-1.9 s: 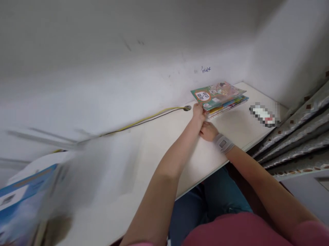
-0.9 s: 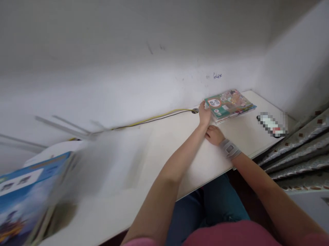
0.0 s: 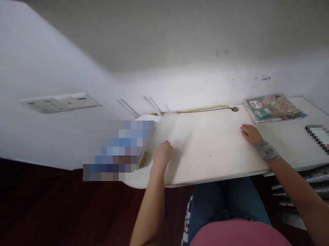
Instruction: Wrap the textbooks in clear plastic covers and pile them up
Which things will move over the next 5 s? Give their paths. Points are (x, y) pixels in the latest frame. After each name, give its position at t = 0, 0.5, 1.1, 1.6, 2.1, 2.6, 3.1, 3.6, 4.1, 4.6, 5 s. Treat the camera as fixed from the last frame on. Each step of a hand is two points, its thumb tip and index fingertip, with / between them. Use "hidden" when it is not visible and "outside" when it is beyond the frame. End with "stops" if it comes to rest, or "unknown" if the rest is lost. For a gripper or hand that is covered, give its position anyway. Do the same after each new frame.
clear plastic book cover: (171, 135) (205, 127) (219, 145) stops
blue physics textbook: (122, 150) (122, 150) (122, 150) (122, 150) (123, 151) (124, 151) (120, 154) (103, 110) (220, 138) (216, 143) (210, 145)
left hand: (168, 147)/(170, 147) (215, 141)/(210, 128) (183, 163)/(183, 155) (182, 156)/(182, 150) (134, 163)/(132, 158) (137, 164)/(136, 162) (143, 158)/(139, 159) (85, 136)/(80, 133) (204, 145)/(208, 146) (198, 151)/(196, 147) (192, 154)/(192, 156)
right hand: (244, 131)/(241, 128) (215, 150)/(221, 135) (259, 158)/(253, 150) (256, 156)/(257, 143) (249, 157)/(250, 147) (250, 157)/(250, 148) (249, 157)/(250, 148) (249, 156)/(249, 147) (249, 156)/(248, 147) (250, 156)/(248, 147) (237, 158)/(237, 145)

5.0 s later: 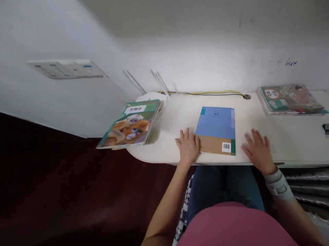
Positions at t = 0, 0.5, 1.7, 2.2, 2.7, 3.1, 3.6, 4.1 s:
left hand: (197, 137)/(196, 138) (197, 146)/(198, 137) (206, 135)/(194, 124) (202, 134)/(192, 122) (191, 136)/(181, 123) (218, 140)/(207, 131) (207, 137)/(194, 129) (241, 143)/(238, 127)
right hand: (243, 146)/(244, 134) (230, 148)/(228, 136) (229, 150)/(226, 138) (228, 150)/(225, 137) (227, 151)/(227, 136) (228, 151)/(225, 138) (228, 151)/(225, 138) (238, 140)/(236, 142)

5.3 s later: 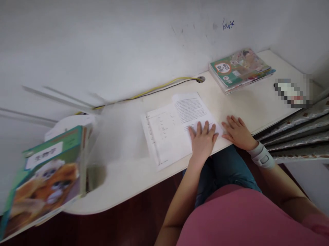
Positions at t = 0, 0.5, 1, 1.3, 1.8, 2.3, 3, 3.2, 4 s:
blue physics textbook: (182, 128) (183, 128) (185, 131) (186, 130) (188, 130) (186, 131) (190, 130) stops
right hand: (222, 136)/(222, 123) (220, 138)/(221, 120) (220, 137)/(218, 126) (220, 136)/(219, 123) (227, 120)/(227, 110) (227, 118)/(227, 108) (227, 118)/(227, 108) unknown

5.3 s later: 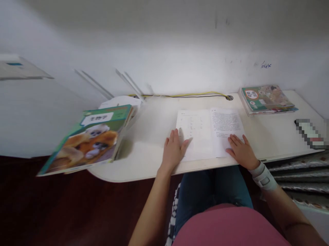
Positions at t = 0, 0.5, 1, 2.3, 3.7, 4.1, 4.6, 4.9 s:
blue physics textbook: (212, 134) (213, 134) (213, 134) (218, 134) (227, 131) (225, 131) stops
left hand: (187, 141)/(177, 130) (184, 140)/(175, 130) (185, 140)/(176, 130) (183, 139)/(181, 138) (214, 136)/(209, 127) (198, 145)/(194, 137) (201, 141)/(197, 132) (206, 138)/(210, 138)
right hand: (227, 149)/(226, 140) (230, 149)/(231, 139) (224, 148)/(225, 137) (225, 148)/(225, 140) (254, 135)/(250, 129) (254, 136)/(251, 130) (215, 156)/(208, 148) (225, 155)/(219, 144)

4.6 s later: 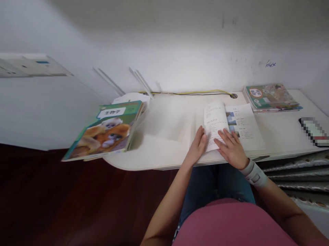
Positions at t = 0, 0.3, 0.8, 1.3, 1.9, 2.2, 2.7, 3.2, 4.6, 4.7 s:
clear plastic book cover: (216, 129) (216, 129) (216, 129) (214, 127) (210, 126) (201, 127) (196, 130) (205, 132) (210, 133) (210, 133)
blue physics textbook: (229, 127) (228, 127) (236, 123) (237, 125) (235, 124) (232, 125) (221, 127) (218, 128) (228, 129) (227, 129)
left hand: (206, 135)/(202, 127) (211, 131)/(214, 133) (225, 120)/(234, 126) (203, 131)/(197, 120) (185, 133)/(184, 123) (172, 128)/(174, 121) (164, 137)/(163, 127) (183, 147)/(182, 139) (193, 148)/(193, 142) (193, 147)/(194, 142)
right hand: (219, 149)/(212, 141) (229, 148)/(223, 138) (238, 148)/(241, 132) (226, 139)/(225, 128) (219, 139)/(218, 129) (215, 139)/(214, 129) (203, 144)/(201, 134) (193, 153)/(191, 144) (206, 150)/(205, 138) (203, 150)/(202, 138)

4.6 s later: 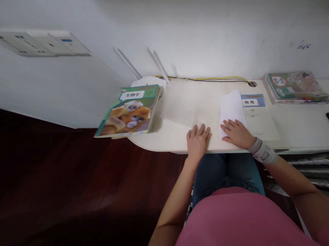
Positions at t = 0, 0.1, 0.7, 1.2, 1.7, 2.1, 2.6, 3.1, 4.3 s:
clear plastic book cover: (226, 121) (226, 121) (226, 121) (225, 121) (225, 121) (226, 121) (226, 121) (236, 119) (236, 119)
blue physics textbook: (247, 118) (245, 118) (243, 117) (243, 117) (239, 118) (239, 118) (240, 116) (241, 117) (243, 119)
left hand: (210, 134)/(209, 128) (209, 134)/(210, 129) (209, 134)/(208, 129) (210, 134)/(208, 128) (210, 134)/(207, 126) (210, 134)/(206, 126) (200, 134)/(201, 125) (247, 120)/(243, 108) (245, 134)/(235, 122)
right hand: (223, 137)/(221, 126) (219, 137)/(218, 126) (214, 138)/(212, 128) (217, 116)/(216, 109) (212, 124)/(212, 113) (210, 117)/(212, 106) (230, 124)/(230, 110) (247, 122)/(246, 113) (251, 125)/(251, 116)

